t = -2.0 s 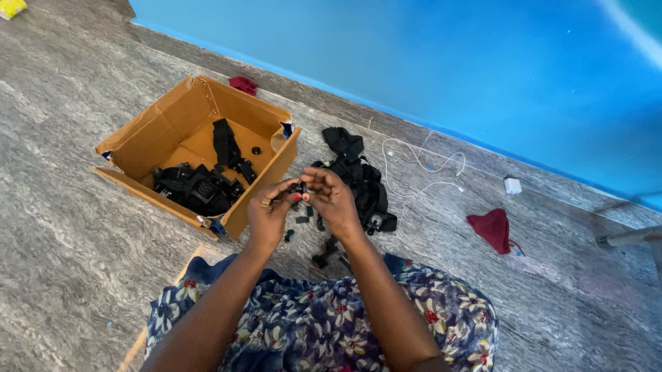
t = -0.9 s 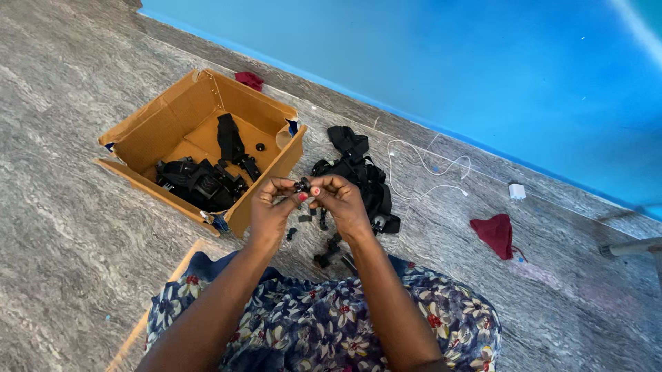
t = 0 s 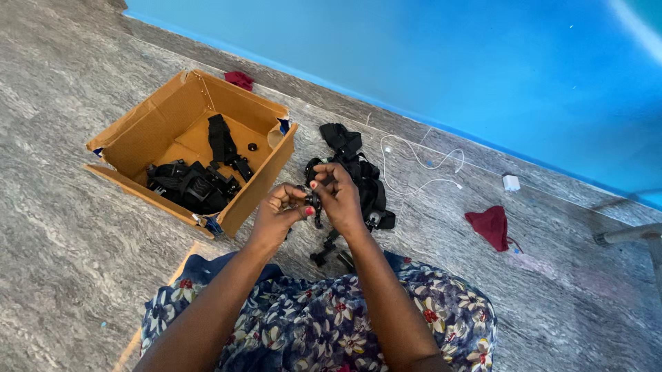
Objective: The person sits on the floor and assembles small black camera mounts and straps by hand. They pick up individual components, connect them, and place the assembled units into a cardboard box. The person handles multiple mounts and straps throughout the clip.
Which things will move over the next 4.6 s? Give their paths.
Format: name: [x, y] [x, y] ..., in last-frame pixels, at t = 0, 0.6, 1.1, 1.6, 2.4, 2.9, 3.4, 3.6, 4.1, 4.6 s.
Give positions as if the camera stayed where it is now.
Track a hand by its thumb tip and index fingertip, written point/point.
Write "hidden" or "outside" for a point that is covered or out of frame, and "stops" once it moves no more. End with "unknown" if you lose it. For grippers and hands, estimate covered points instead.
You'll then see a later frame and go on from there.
small black camera mount: [311, 199] [300, 191] [298, 187] [310, 191] [309, 199] [308, 197] [287, 195] [239, 166] hidden hidden
small black camera mount: [289, 235] [289, 235] [289, 235] [289, 235] [289, 235] [289, 235] [289, 235] [289, 235] [296, 220] [297, 195]
left hand: [312, 210]/[304, 199] [301, 200]/[296, 189] [298, 195]/[294, 183] [303, 200]/[304, 185] [298, 206]/[307, 192] [305, 208]/[306, 192] [285, 194]/[289, 188] [243, 175]/[241, 160] [279, 198]/[279, 187] [292, 193]/[295, 183]
right hand: [313, 183]/[316, 168] [306, 188]/[304, 183] [303, 190]/[304, 178] [314, 181]/[313, 177] [317, 183]/[309, 184] [316, 184]/[314, 191] [309, 197]/[312, 202] [306, 225]/[302, 219] [298, 224]/[290, 217] [305, 188]/[297, 190]

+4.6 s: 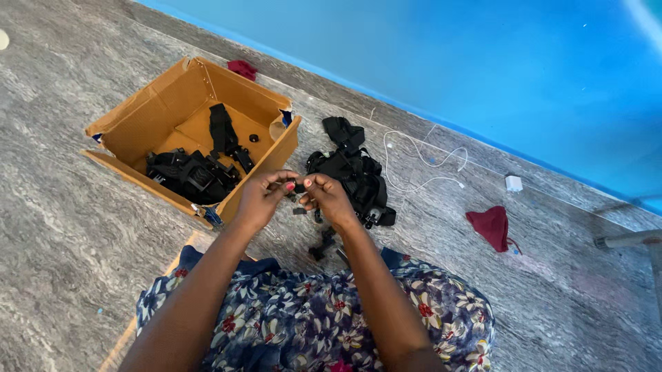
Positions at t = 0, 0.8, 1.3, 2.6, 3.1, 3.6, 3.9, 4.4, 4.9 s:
small black camera mount: [299, 187] [281, 186] [281, 188] [290, 184] [298, 184] [291, 180] stops
left hand: [293, 185]/[297, 175] [275, 174]/[285, 184] [274, 175]/[284, 191] [281, 176]/[291, 188] [289, 184]/[292, 193] [287, 179]/[292, 176] [290, 182]/[292, 179] [283, 183]/[284, 177] [287, 182]/[286, 169]
right hand: [306, 181]/[298, 182] [291, 191]/[294, 183] [291, 193]/[292, 183] [299, 188]/[298, 177] stops

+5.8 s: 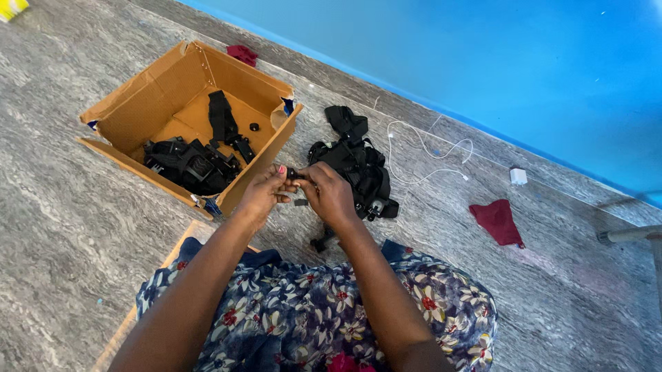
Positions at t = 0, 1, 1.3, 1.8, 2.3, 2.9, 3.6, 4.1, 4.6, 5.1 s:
small black camera mount: hidden hidden [310, 184] [297, 172] stops
left hand: [281, 167]/[288, 177] [250, 156]/[243, 145] [267, 161]/[267, 152] [296, 179]/[297, 164] [295, 174]/[295, 160] [294, 178]/[292, 162] [291, 174]/[291, 164] [292, 177]/[288, 159] [287, 171]/[287, 160] [295, 173]/[293, 160]
right hand: [300, 181]/[302, 172] [318, 217]/[316, 204] [310, 190]/[310, 177] [304, 176]/[302, 166] [305, 173]/[301, 168] [305, 173]/[301, 166] [308, 172]/[304, 166] [304, 174]/[302, 165] [299, 176]/[300, 164] [299, 177]/[299, 159]

